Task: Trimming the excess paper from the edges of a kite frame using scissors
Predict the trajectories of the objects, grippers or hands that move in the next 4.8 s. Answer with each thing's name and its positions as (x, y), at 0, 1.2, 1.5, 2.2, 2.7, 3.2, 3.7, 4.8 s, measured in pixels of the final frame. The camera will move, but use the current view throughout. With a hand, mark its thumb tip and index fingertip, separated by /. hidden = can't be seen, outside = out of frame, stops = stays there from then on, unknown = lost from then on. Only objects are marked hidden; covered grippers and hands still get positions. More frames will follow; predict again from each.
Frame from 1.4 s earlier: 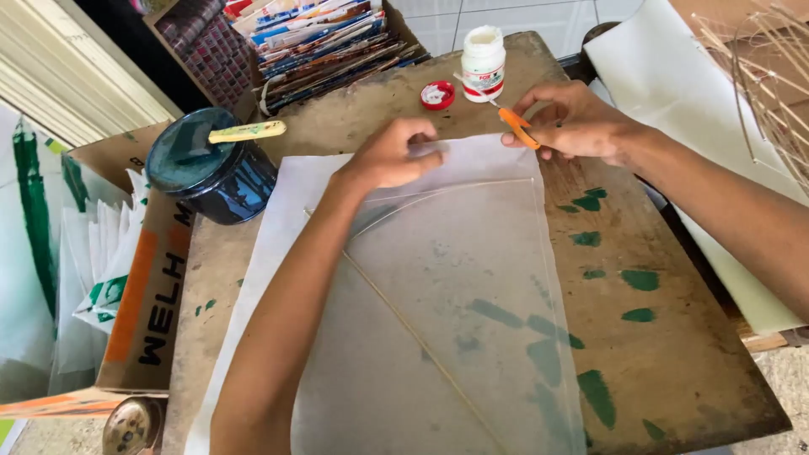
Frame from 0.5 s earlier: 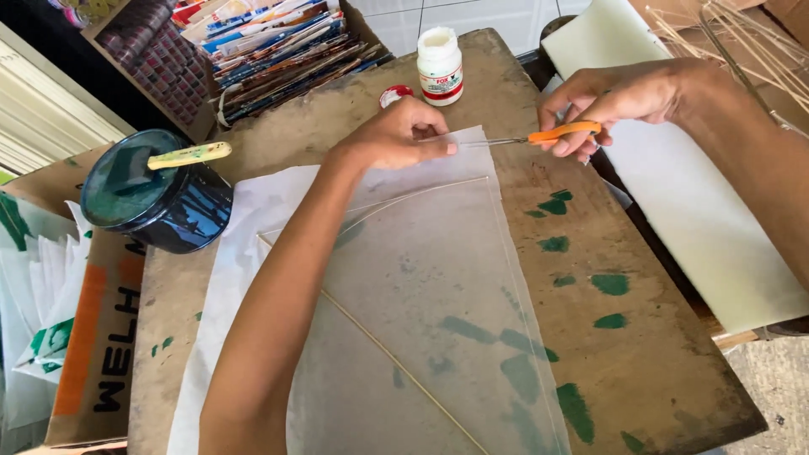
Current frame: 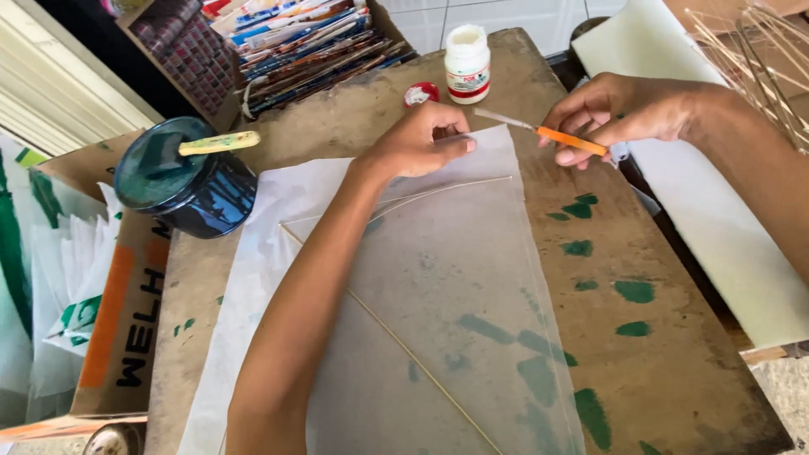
orange-handled scissors: (546, 131) (589, 142) (593, 148) (586, 154) (570, 156) (566, 158) (567, 153) (564, 151)
left hand: (474, 143)/(467, 153) (493, 133)/(483, 139) (492, 132)/(484, 139) (501, 131)/(497, 138) (511, 126)/(503, 138) stops
right hand: (561, 166)/(540, 155) (609, 166)/(591, 183) (615, 174)/(588, 183) (612, 173)/(585, 179) (592, 177)/(576, 179) (587, 178)/(575, 184) (591, 172)/(577, 178) (586, 168)/(574, 179)

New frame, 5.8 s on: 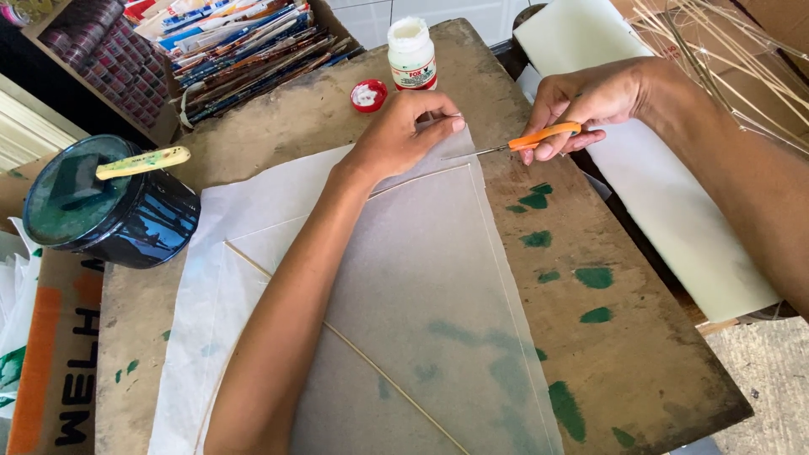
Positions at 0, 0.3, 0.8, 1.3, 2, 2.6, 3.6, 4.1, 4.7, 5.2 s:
orange-handled scissors: (518, 143) (518, 144) (519, 144) (518, 145) (510, 146) (510, 146) (506, 148) (504, 147) (497, 147) (497, 148)
right hand: (541, 159)/(531, 169) (542, 160)/(532, 169) (543, 160)/(529, 169) (542, 161)/(527, 168) (533, 163)/(520, 170) (532, 165)/(520, 172) (527, 167)/(515, 173) (527, 165)/(514, 171) (520, 165)/(509, 171) (518, 166)/(510, 171)

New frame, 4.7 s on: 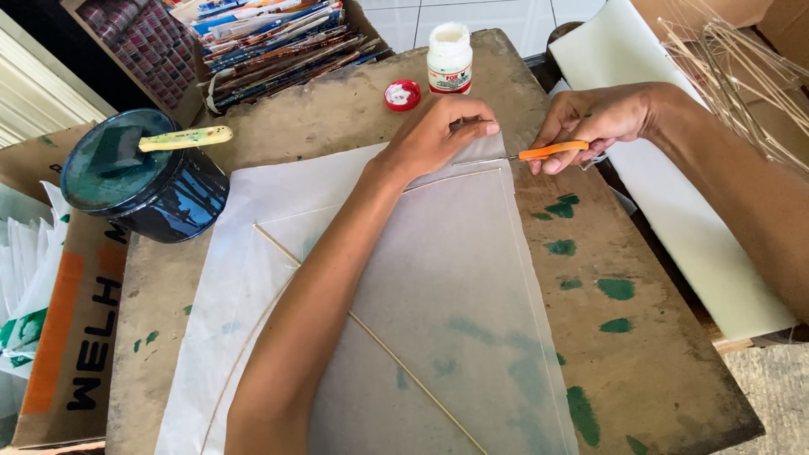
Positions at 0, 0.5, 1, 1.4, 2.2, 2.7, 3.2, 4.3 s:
orange-handled scissors: (526, 154) (525, 155) (524, 156) (519, 155) (519, 156) (514, 156) (511, 158) (501, 159)
right hand: (548, 174)/(535, 179) (545, 175)/(536, 179) (544, 175)/(532, 181) (539, 174)/(532, 181) (540, 177)/(529, 182) (534, 176)/(523, 180) (533, 176)/(520, 179) (520, 174)/(504, 172)

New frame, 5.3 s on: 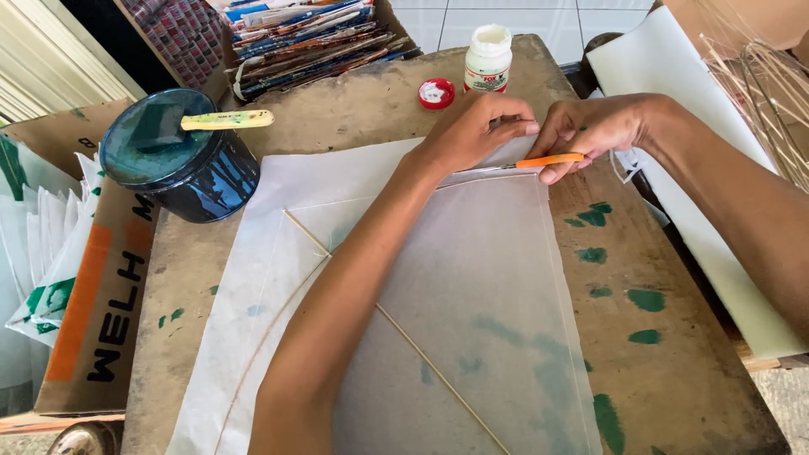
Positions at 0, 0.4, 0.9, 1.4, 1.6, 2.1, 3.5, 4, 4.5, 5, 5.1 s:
orange-handled scissors: (522, 164) (523, 166) (523, 165) (523, 164) (522, 164) (519, 164) (517, 165) (515, 163) (507, 164) stops
left hand: (534, 125)/(528, 144) (528, 113)/(509, 138) (490, 115)/(462, 144) (484, 125)/(449, 137) (484, 125)/(450, 137) (482, 129)/(464, 141) stops

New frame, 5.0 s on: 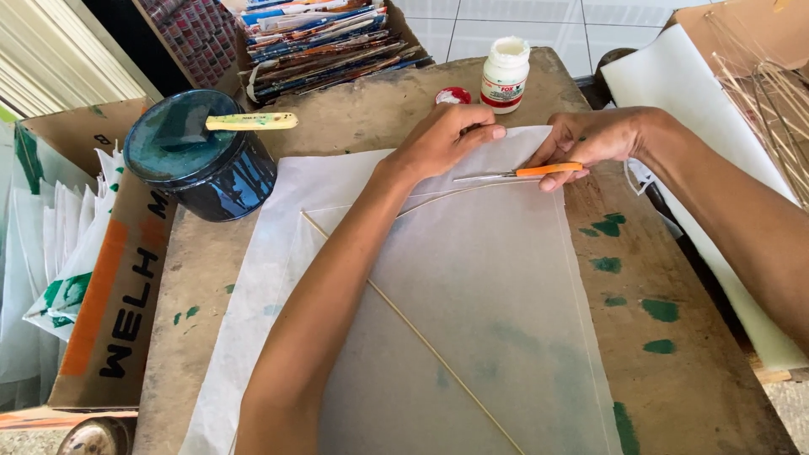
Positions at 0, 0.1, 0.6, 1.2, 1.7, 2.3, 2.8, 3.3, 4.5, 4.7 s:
orange-handled scissors: (521, 173) (522, 173) (519, 173) (514, 172) (510, 173) (505, 174) (504, 175) (500, 175) (486, 176) (484, 177)
right hand: (545, 193)/(523, 182) (544, 194)/(522, 183) (541, 195)/(520, 185) (539, 195)/(551, 177) (534, 198)/(546, 181) (526, 200)/(539, 182) (529, 199)/(546, 183) (523, 199)/(540, 184) (507, 202)/(532, 188) (502, 200)/(528, 185)

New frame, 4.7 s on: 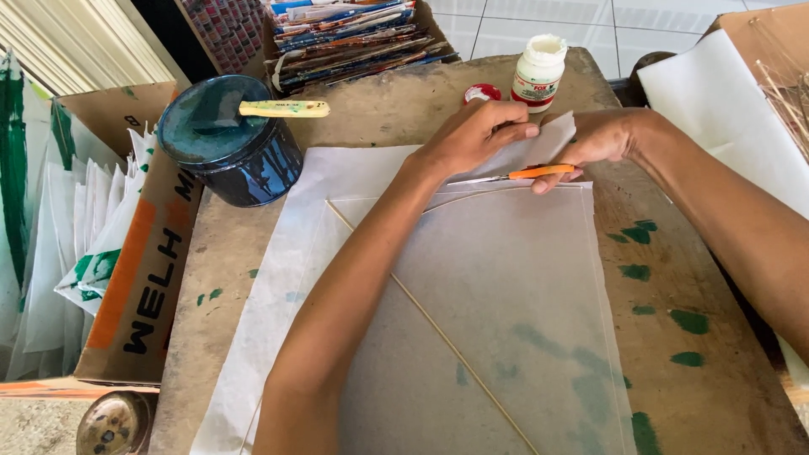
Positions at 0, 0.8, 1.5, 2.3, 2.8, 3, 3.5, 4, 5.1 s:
orange-handled scissors: (513, 176) (506, 176) (502, 177) (533, 181) (520, 179) (521, 179) (515, 179) (510, 180) (501, 179)
white paper kite with bamboo frame: (431, 296) (432, 297) (433, 297) (451, 303) stops
left hand: (533, 133)/(516, 142) (533, 129)/(516, 143) (538, 125)/(519, 138) (500, 132)/(458, 138) (500, 128)/(457, 131) (499, 130)/(457, 132) (499, 127)/(458, 133) (498, 128)/(469, 139) (500, 127)/(470, 139)
right hand: (531, 200)/(558, 186) (525, 201)/(548, 184) (521, 202)/(551, 186) (552, 205)/(551, 203) (539, 201)/(528, 200) (540, 199)/(522, 199) (529, 201)/(544, 201) (529, 209)/(550, 198) (519, 208)/(546, 197)

